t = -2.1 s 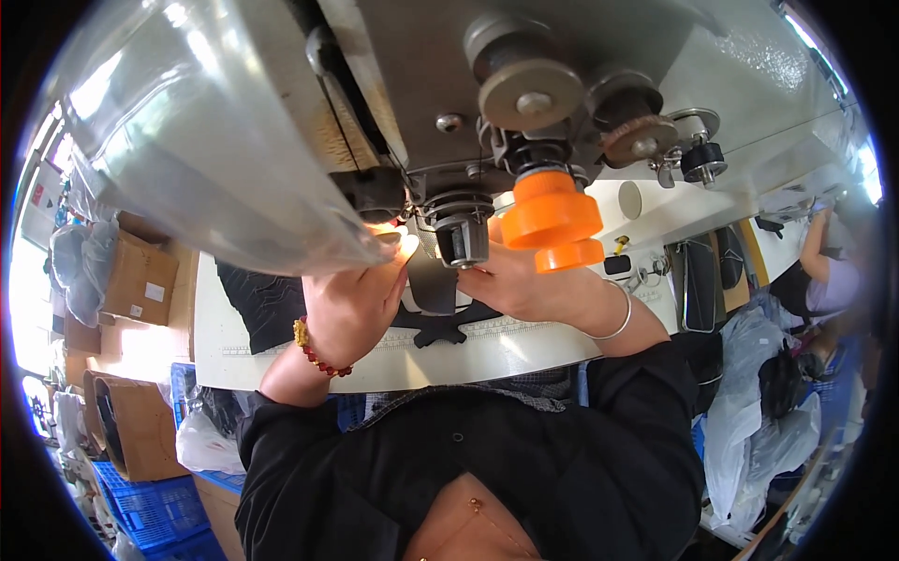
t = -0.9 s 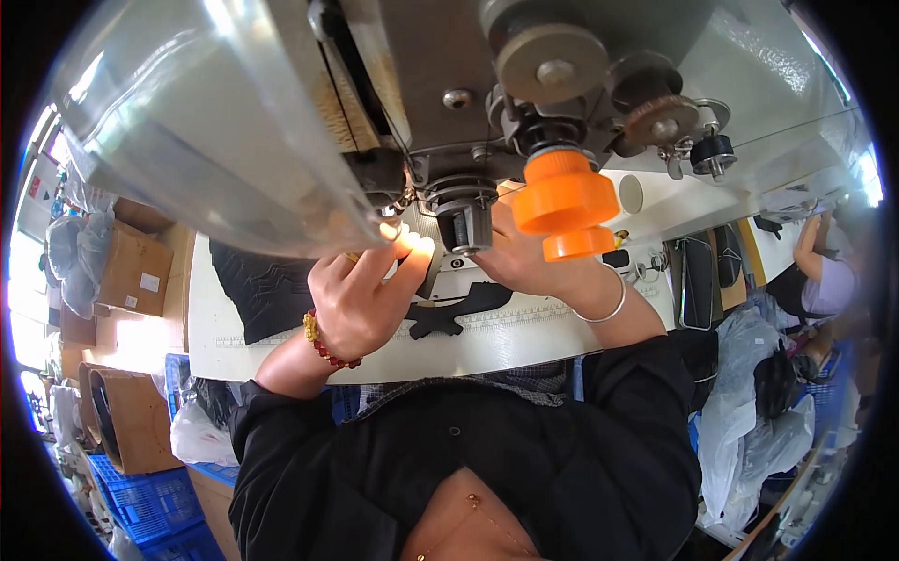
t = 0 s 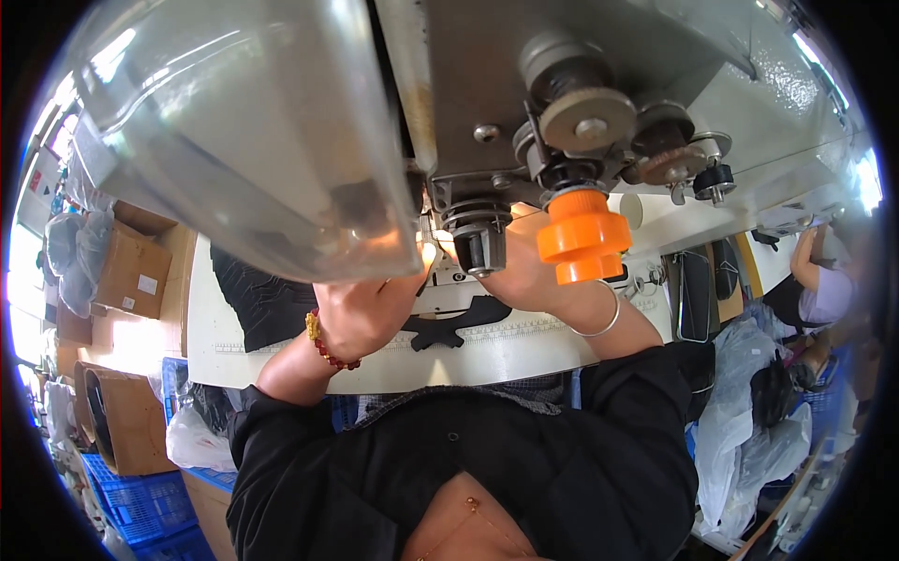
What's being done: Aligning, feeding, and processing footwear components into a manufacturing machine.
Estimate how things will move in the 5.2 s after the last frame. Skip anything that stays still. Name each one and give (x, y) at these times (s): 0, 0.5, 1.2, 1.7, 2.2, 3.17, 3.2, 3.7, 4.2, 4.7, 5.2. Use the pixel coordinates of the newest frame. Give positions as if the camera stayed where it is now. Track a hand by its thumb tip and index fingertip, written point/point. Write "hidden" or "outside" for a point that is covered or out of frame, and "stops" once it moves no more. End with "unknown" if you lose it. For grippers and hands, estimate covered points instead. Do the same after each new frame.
black winged shoe overlay: (438, 328) (438, 328) (438, 328) (438, 328) (438, 328) (438, 328) (438, 328) (438, 328) (436, 327) (449, 329) (447, 289)
black half-moon shoe piece: hidden hidden hidden hidden hidden (535, 224) (535, 224) (536, 223) (528, 230) (463, 235) (454, 249)
left hand: (406, 269)/(413, 255) (389, 265)/(395, 244) (391, 264)/(391, 250) (375, 213)/(367, 208) (289, 171)/(310, 156) (288, 327)/(275, 317) (292, 328)/(279, 318) (278, 294)/(267, 287) (395, 332)/(400, 320) (391, 292)/(409, 270) (398, 270)/(407, 254)
right hand: (453, 263)/(450, 246) (458, 265)/(455, 258) (457, 255)/(462, 251) (474, 298)/(468, 276) (539, 202)/(544, 185) (549, 245)/(554, 223) (549, 245)/(554, 223) (554, 236)/(557, 225) (557, 233)/(557, 231) (494, 228)/(494, 230) (477, 262)/(455, 244)

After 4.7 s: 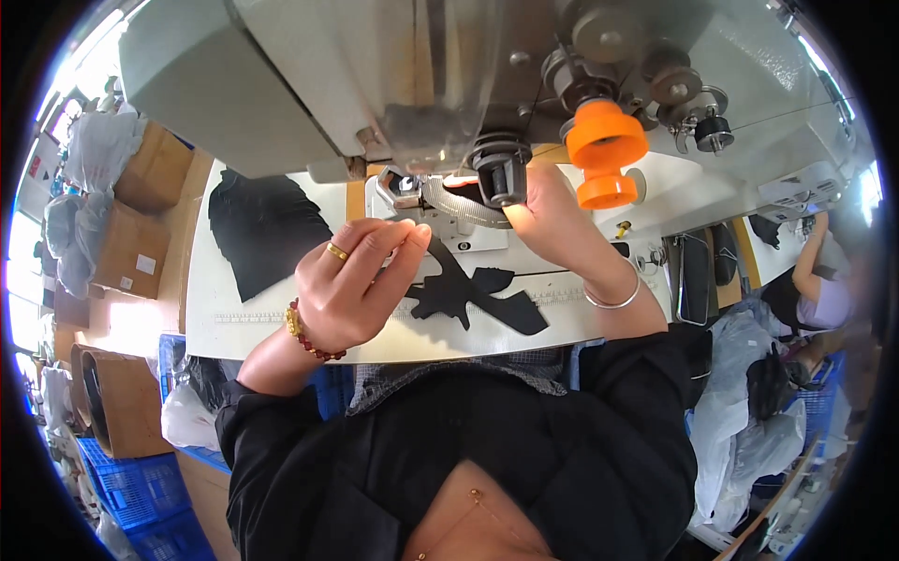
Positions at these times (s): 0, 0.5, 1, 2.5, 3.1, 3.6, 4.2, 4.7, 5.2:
black winged shoe overlay: (457, 286) (454, 248) (454, 245) (461, 240) (439, 244) (447, 253) (448, 255) (423, 246) (448, 241)
black half-moon shoe piece: (471, 201) (461, 213) (460, 205) hidden (461, 244) (469, 251) hidden hidden hidden
left hand: (399, 250)/(418, 225) (406, 231)/(416, 214) (409, 226)/(414, 218) (414, 234)/(421, 218) (394, 236)/(410, 212) (396, 240)/(419, 218) (402, 223)/(410, 211) (390, 227)/(404, 198) (399, 232)/(413, 215)
right hand: (500, 195)/(501, 197) (483, 227)/(463, 208) (482, 217)/(475, 202) (487, 218)/(495, 210) (473, 241)/(464, 229) (487, 246)/(486, 239) (468, 250)/(450, 233) (470, 240)/(448, 210) (473, 237)/(458, 225)

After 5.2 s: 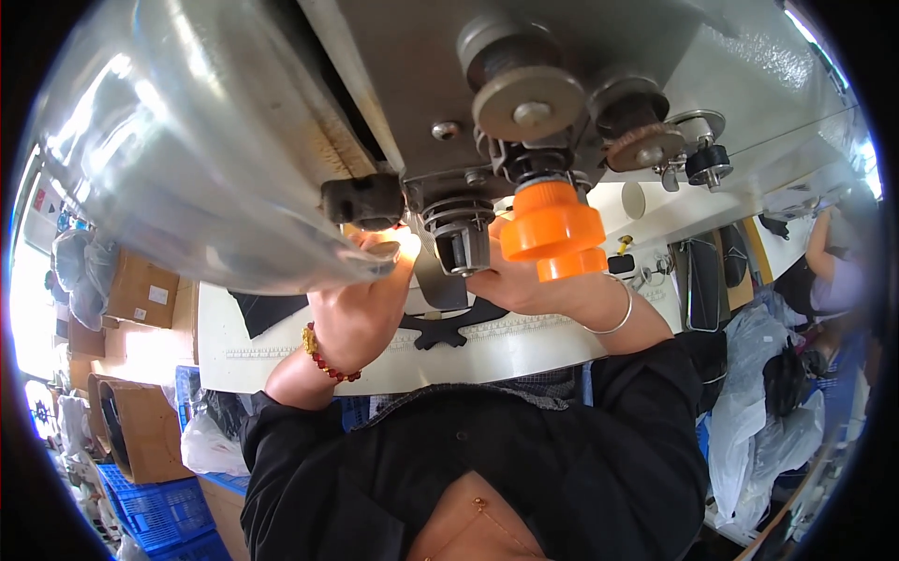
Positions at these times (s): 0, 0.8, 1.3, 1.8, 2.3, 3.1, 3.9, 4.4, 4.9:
left hand: (393, 271)/(405, 254) (403, 281)/(419, 260) (409, 294)/(423, 269) (412, 274)/(421, 261) (403, 255)/(405, 238) (391, 263)/(381, 268) (353, 174)/(354, 179) (258, 299)/(259, 302) (334, 308)/(330, 297)
right hand: (466, 273)/(449, 264) (475, 257)/(463, 231) (471, 264)/(448, 253) (463, 265)/(458, 254) (466, 257)/(458, 243) (467, 258)/(464, 259) (552, 228)/(552, 227) (558, 225)/(561, 212) (561, 214)/(565, 213)

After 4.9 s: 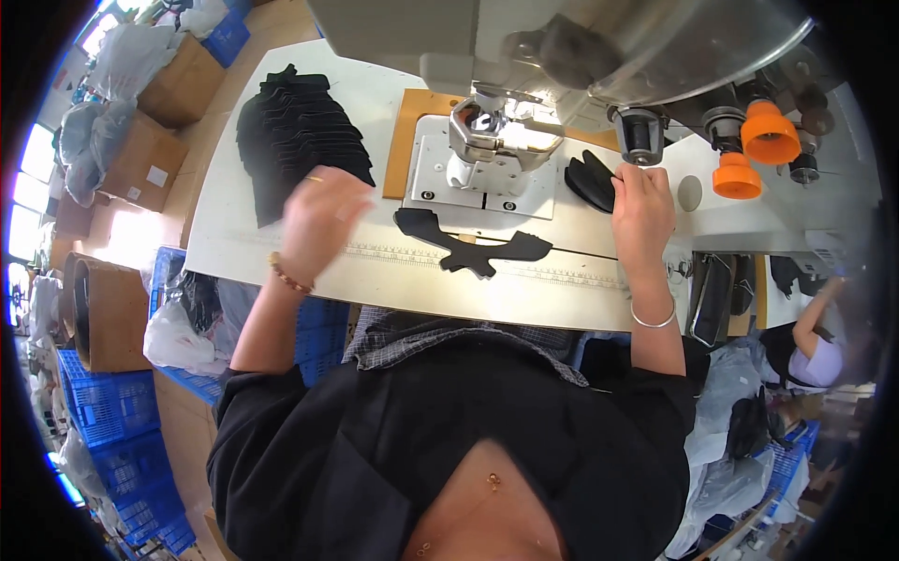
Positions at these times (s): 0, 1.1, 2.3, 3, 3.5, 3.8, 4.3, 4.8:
black winged shoe overlay: (471, 254) (519, 202) (524, 203) (561, 209) (507, 194) (499, 215) (528, 211) (507, 210)
black half-moon shoe piece: (597, 180) (525, 176) hidden hidden (525, 207) (517, 204) (533, 207) hidden
left hand: (365, 206)/(366, 191) (467, 174)/(487, 158) (475, 166)/(485, 158) (491, 174)/(506, 161) (461, 179)/(478, 160) (454, 173)/(469, 148) (474, 178)/(494, 168) (467, 169)/(485, 151)
right hand: (617, 184)/(623, 183) (559, 193)/(533, 157) (576, 174)/(583, 181) (575, 178)/(581, 172) (534, 206)/(524, 187) (534, 205)/(530, 193) (544, 209)/(544, 198) (526, 207)/(509, 183)

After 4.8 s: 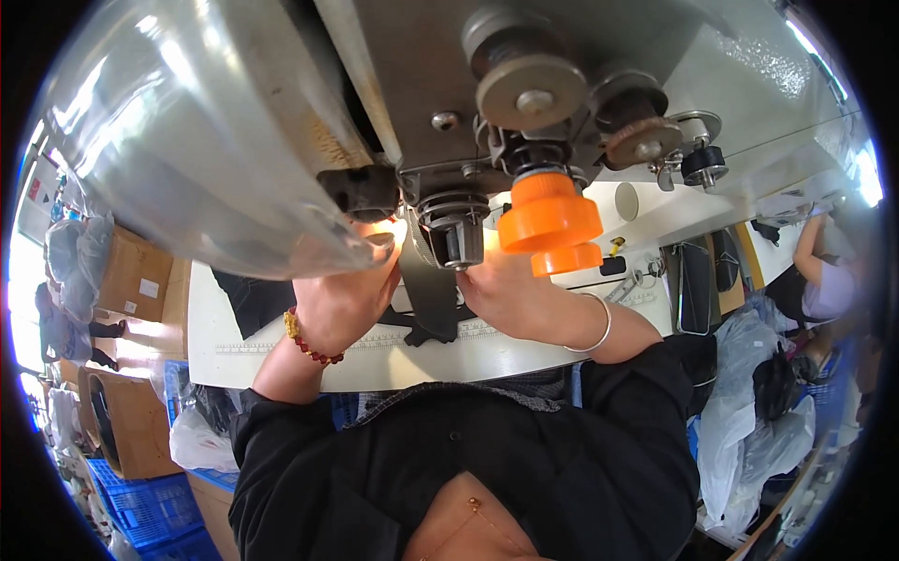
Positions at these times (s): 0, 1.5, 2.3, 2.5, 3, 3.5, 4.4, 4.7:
black winged shoe overlay: (431, 290) (413, 272) (428, 281) (426, 281) hidden hidden hidden hidden
left hand: (390, 259)/(399, 240) (378, 274)/(392, 250) (403, 282)/(416, 262) (397, 281)/(412, 264) (386, 267)/(387, 253) (374, 257)/(378, 246) (365, 225)/(366, 222) (308, 193)/(306, 190)
right hand: (456, 276)/(432, 261) (465, 256)/(448, 240) (459, 262)/(441, 236) (452, 271)/(440, 232) (448, 259)/(443, 246) (449, 258)/(446, 253) (430, 253)/(427, 231) (405, 254)/(425, 249)

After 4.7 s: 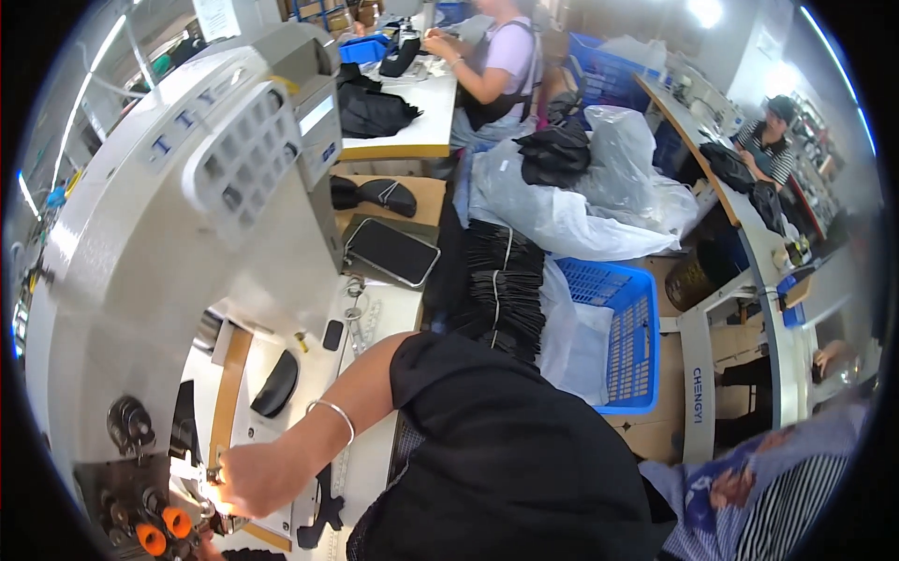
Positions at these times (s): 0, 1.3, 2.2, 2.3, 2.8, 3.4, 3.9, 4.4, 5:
black winged shoe overlay: (326, 508) (326, 508) (326, 508) (326, 508) (326, 499) (323, 500) (324, 509) (305, 529) (263, 524)
black half-moon shoe piece: (275, 384) (275, 384) (269, 396) (271, 395) (264, 390) (265, 390) (267, 444) (255, 487) (251, 475)
left hand: (211, 526)/(209, 526) (190, 553)/(190, 552) outside outside (325, 524)/(303, 501) (314, 530)/(305, 519) (322, 533)/(313, 527) (290, 540)/(278, 530) (252, 520)/(249, 527)
right hand: (253, 506)/(252, 493) (330, 410)/(323, 412) (286, 387)/(286, 383) (283, 391)/(284, 384) (269, 383)/(267, 376) (268, 391)/(274, 386) (271, 428)/(260, 431) (248, 472)/(237, 494) (260, 447)/(244, 464)

